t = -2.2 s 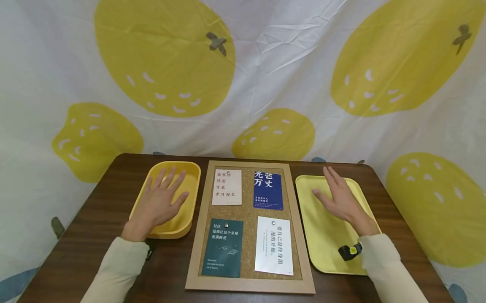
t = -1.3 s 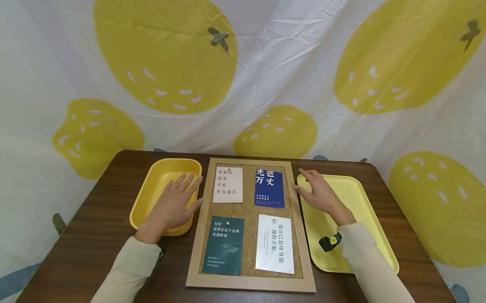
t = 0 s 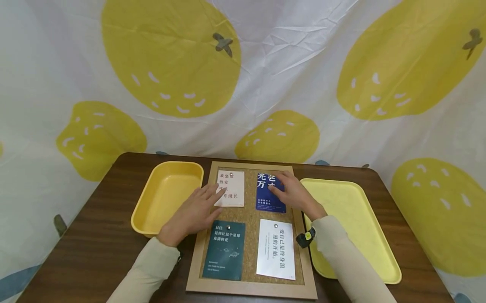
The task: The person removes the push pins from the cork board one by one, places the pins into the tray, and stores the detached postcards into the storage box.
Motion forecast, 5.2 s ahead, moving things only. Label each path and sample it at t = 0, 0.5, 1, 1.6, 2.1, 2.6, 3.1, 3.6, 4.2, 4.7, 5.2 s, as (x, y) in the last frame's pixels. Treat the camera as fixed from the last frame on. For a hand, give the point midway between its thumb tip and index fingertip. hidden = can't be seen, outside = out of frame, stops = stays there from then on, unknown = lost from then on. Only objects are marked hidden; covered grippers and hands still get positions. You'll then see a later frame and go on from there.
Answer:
left hand: (228, 197) (234, 202) (236, 203) unknown
right hand: (271, 179) (262, 180) (253, 182) (244, 177) (241, 174) (240, 173) (238, 172) (236, 171) stops

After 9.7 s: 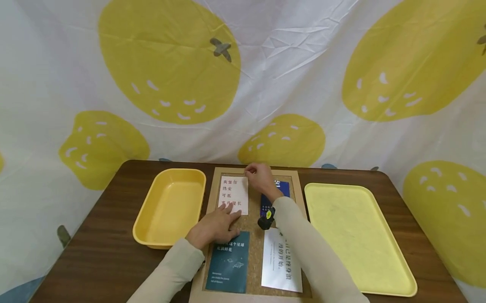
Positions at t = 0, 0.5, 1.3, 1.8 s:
silver push pin: (245, 171) (254, 169) (279, 169) (298, 172)
right hand: (248, 171) (256, 170) (280, 170) (298, 173)

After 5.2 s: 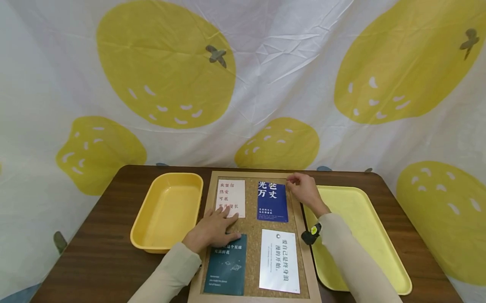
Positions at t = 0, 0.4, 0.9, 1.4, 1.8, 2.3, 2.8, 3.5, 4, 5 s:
right hand: (287, 180) (270, 180) (257, 181) (249, 182) (247, 183) (244, 184) (245, 182) (243, 180) (239, 186) (240, 185)

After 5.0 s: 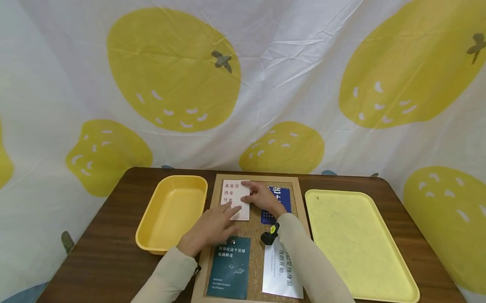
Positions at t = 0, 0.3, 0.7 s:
left hand: (243, 213) (235, 206) (214, 200)

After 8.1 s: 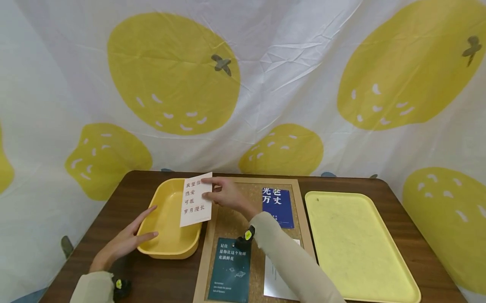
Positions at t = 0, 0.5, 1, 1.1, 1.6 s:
pale pink postcard with red characters: (197, 199) (188, 205) (181, 210) (181, 211) (177, 215)
right hand: (207, 186) (199, 191) (192, 195) (191, 196) (187, 199)

